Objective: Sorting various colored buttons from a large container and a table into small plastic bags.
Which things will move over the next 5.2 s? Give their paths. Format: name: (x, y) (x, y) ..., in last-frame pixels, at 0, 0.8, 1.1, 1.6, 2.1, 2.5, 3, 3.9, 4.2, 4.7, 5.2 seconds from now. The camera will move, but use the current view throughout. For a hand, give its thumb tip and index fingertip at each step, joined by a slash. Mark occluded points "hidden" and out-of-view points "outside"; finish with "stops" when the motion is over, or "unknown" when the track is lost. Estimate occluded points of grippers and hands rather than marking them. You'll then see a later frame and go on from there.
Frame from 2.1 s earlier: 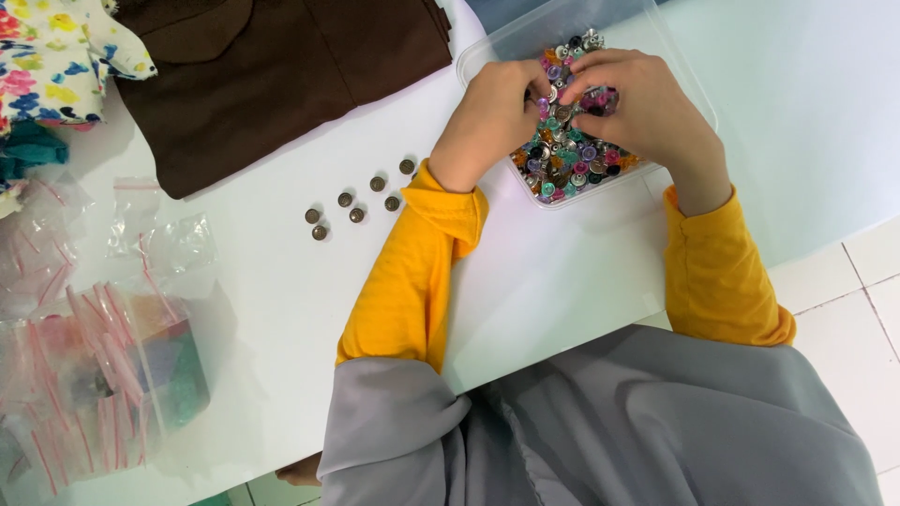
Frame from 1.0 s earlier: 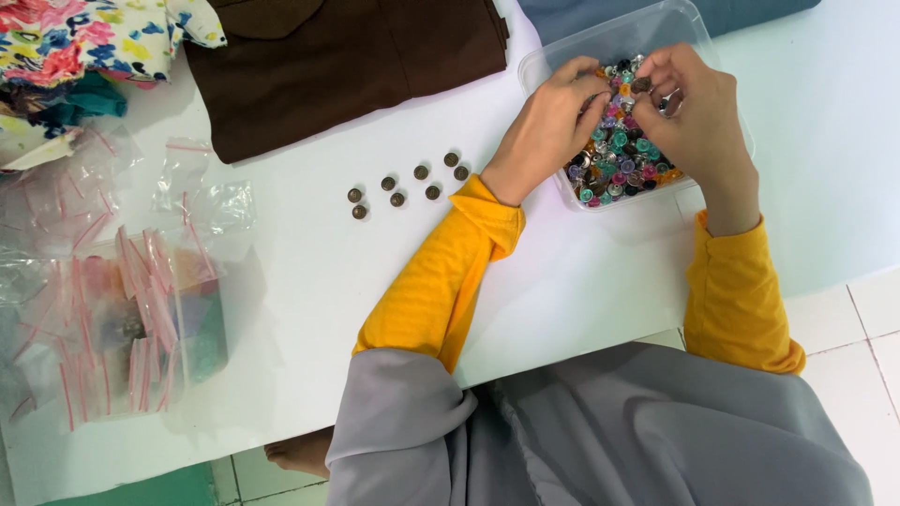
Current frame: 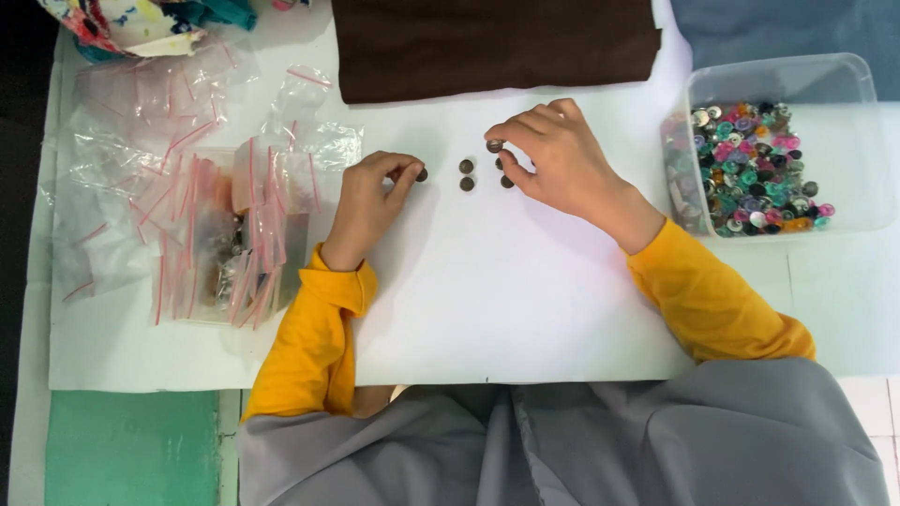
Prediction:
small clear zip bag with red seal: (332, 152) (332, 152) (332, 152) (354, 148) (438, 142) (428, 145) (432, 152) (421, 172) (423, 171) (417, 169) (372, 144)
round dark bronze button: (494, 145) (369, 137) (366, 147) (400, 139) (400, 139) (400, 139) (400, 139) (400, 139) (400, 139) (411, 151) (419, 158)
left hand: (418, 166)/(420, 168) (423, 180)/(419, 171) (416, 170)/(411, 160) (386, 174)/(393, 153) (426, 192)/(426, 202) (385, 174)/(390, 183) (397, 183)/(404, 193) (456, 181)/(416, 128) (448, 179)/(420, 136) (446, 176)/(396, 123) (390, 144)/(347, 101)
right hand: (502, 148)/(492, 138) (445, 178)/(437, 170) (448, 177)/(435, 167) (461, 158)/(443, 144) (451, 168)/(433, 73) (481, 112)/(477, 115) (461, 133)/(467, 142) (452, 138)/(435, 130) (451, 163)/(427, 159) (460, 157)/(421, 154) (443, 190)/(424, 175)

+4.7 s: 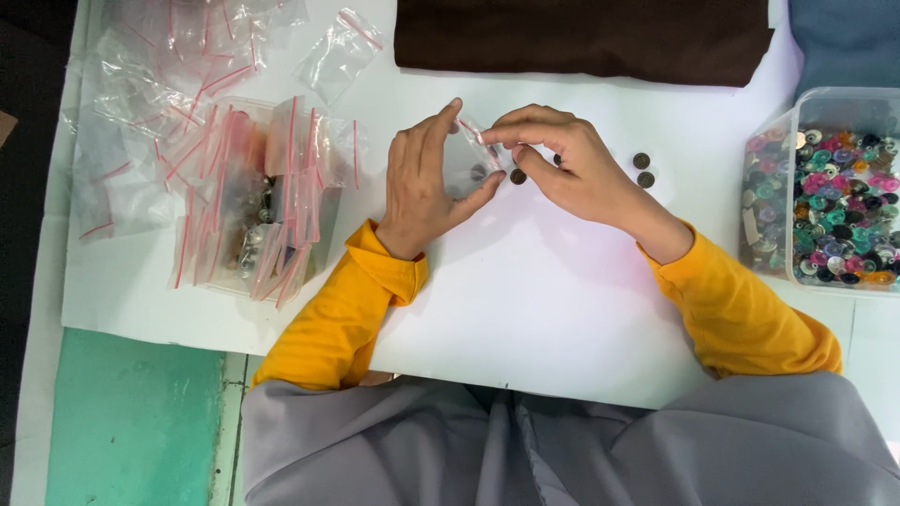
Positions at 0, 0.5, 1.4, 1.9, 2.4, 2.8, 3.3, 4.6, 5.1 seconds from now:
small clear zip bag with red seal: (472, 157) (423, 119) (484, 166) (483, 171) (474, 166) (458, 148) (533, 160) (505, 147) (527, 164)
round dark bronze button: (478, 171) (475, 171) (508, 158) (466, 182) (460, 183) (468, 169) hidden hidden hidden
round dark bronze button: (494, 153) (490, 155) (504, 159) (516, 163) hidden hidden hidden hidden hidden
round dark bronze button: (521, 156) (521, 156) (521, 156) (521, 156) (521, 156) (515, 165) (587, 166) hidden hidden
round dark bronze button: (558, 159) (558, 159) (558, 159) (558, 159) (558, 159) (558, 159) (558, 159) (560, 162) (586, 156)
left hand: (501, 168)/(459, 102) (444, 122)/(404, 67) (511, 184)/(488, 118) (514, 187)/(488, 120) (505, 181)/(470, 116) (485, 155)/(435, 98) (555, 175)/(538, 115) (533, 154)/(496, 95) (549, 181)/(538, 123)
right hand: (524, 151)/(482, 142) (491, 178)/(473, 159) (520, 151)/(504, 140) (517, 171)/(525, 160) (533, 158)/(516, 140) (518, 181)/(504, 174) (585, 168)/(594, 157) (565, 178)/(545, 165) (582, 170)/(573, 162)

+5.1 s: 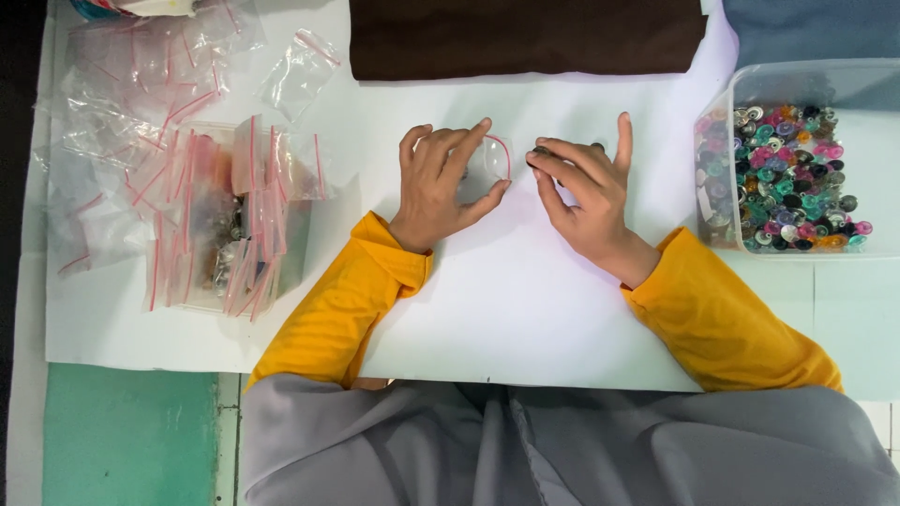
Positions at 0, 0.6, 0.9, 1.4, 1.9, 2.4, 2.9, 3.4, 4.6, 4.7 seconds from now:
small clear zip bag with red seal: (484, 164) (497, 182) (496, 183) (453, 150) (502, 189) (516, 209) (470, 163) (519, 207) (505, 194) (508, 197)
round dark bronze button: (540, 152) (535, 164) (518, 170) hidden hidden hidden hidden hidden hidden hidden
round dark bronze button: (559, 152) (559, 152) (559, 152) (561, 162) (563, 173) hidden hidden hidden hidden hidden
round dark bronze button: (598, 148) (598, 148) (598, 148) (598, 148) (598, 148) (598, 148) (584, 174) (568, 205) hidden hidden
left hand: (509, 179)/(490, 124) (514, 191)/(510, 145) (514, 193)/(510, 147) (481, 155)/(442, 102) (522, 203)/(517, 152) (538, 226)/(536, 171) (496, 174)/(460, 118) (538, 220)/(535, 169) (531, 208)/(516, 154) (532, 212)/(522, 158)
right hand: (538, 166)/(528, 159) (530, 174)/(521, 173) (525, 179)/(510, 173) (558, 178)/(545, 141) (562, 184)/(553, 182) (542, 221)/(539, 199) (594, 180)/(574, 150) (562, 209)/(569, 190) (554, 200)/(554, 190) (559, 193)/(562, 184)

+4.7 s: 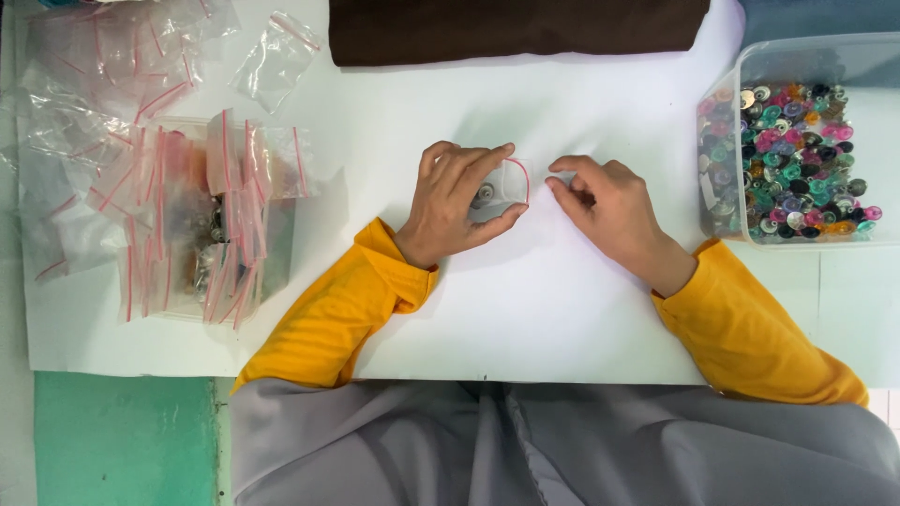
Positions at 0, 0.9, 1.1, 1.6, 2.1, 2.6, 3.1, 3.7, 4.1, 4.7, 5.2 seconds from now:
small clear zip bag with red seal: (499, 188) (524, 191) (538, 169) (523, 173) (509, 154) (528, 152) (543, 166) (545, 181) (528, 164) (512, 154) (514, 150)
left hand: (525, 203)/(513, 147) (545, 214)/(519, 147) (530, 203)/(526, 150) (516, 197)/(518, 164) (517, 190)/(512, 167) (528, 203)/(517, 171) (532, 211)/(520, 176) (527, 199)/(525, 183) (512, 177)/(510, 180) (507, 168)/(496, 172) (517, 180)/(513, 178)
right hand: (554, 181)/(556, 172) (536, 184)/(529, 181) (555, 166)/(545, 170) (551, 178)/(544, 178) (542, 189)/(535, 162) (553, 178)/(547, 173) (552, 176)/(545, 173) (545, 189)/(542, 178) (531, 205)/(528, 182) (527, 207)/(523, 179) (534, 197)/(527, 183)

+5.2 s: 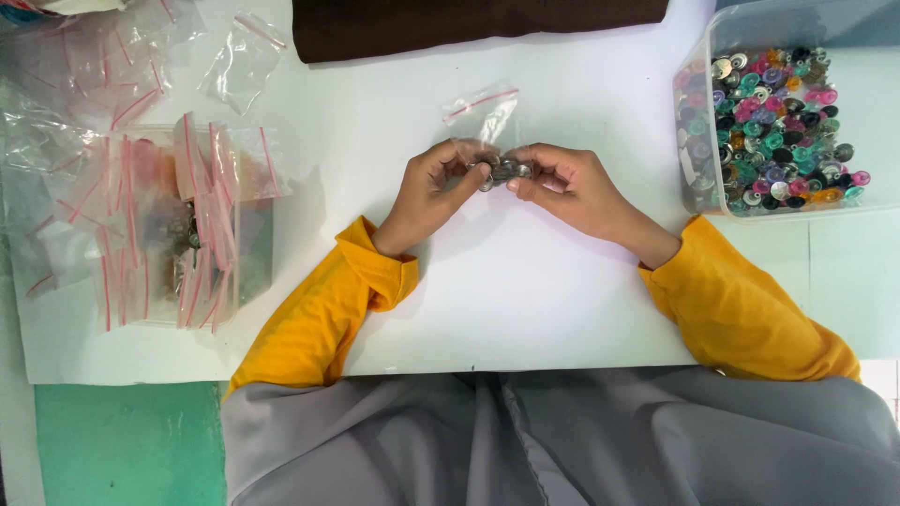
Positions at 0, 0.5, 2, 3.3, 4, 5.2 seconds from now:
small clear zip bag with red seal: (489, 138) (477, 153) (523, 182) (528, 145) (534, 161) (525, 171)
left hand: (493, 168)/(490, 166) (500, 177)/(491, 182) (511, 203)/(503, 187) (499, 176)/(510, 163) (510, 200)/(510, 159) (502, 193)/(502, 172)
right hand: (513, 185)/(506, 171) (515, 182)/(506, 160) (523, 189)/(520, 159) (527, 173)/(521, 150) (524, 175)/(521, 165) (532, 167)/(525, 150)

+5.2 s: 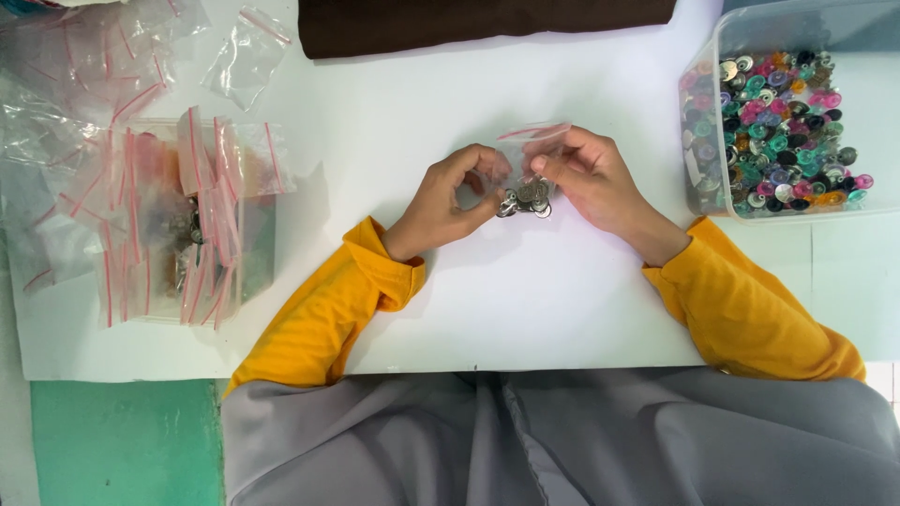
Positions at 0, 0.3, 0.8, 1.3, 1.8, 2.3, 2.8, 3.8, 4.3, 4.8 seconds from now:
small clear zip bag with red seal: (529, 171) (512, 180) (511, 186) (507, 192) (492, 201) (295, 311) (82, 295) (165, 266) (154, 272) (154, 272)
left hand: (505, 193)/(506, 172) (493, 175)/(495, 178) (483, 156)/(484, 162) (484, 160)/(484, 165) (473, 187)/(466, 191) (297, 293)/(281, 296) (61, 337)/(14, 335) (227, 328)/(184, 309) (256, 320)/(164, 296) (424, 238)/(406, 208)
right hand: (536, 167)/(528, 150) (537, 154)/(531, 137) (537, 153)/(541, 151) (538, 158)/(536, 159) (529, 168)/(538, 164) (328, 263)/(330, 257) (66, 242)/(75, 238) (206, 217)/(176, 220) (192, 227)/(149, 221) (438, 225)/(424, 195)

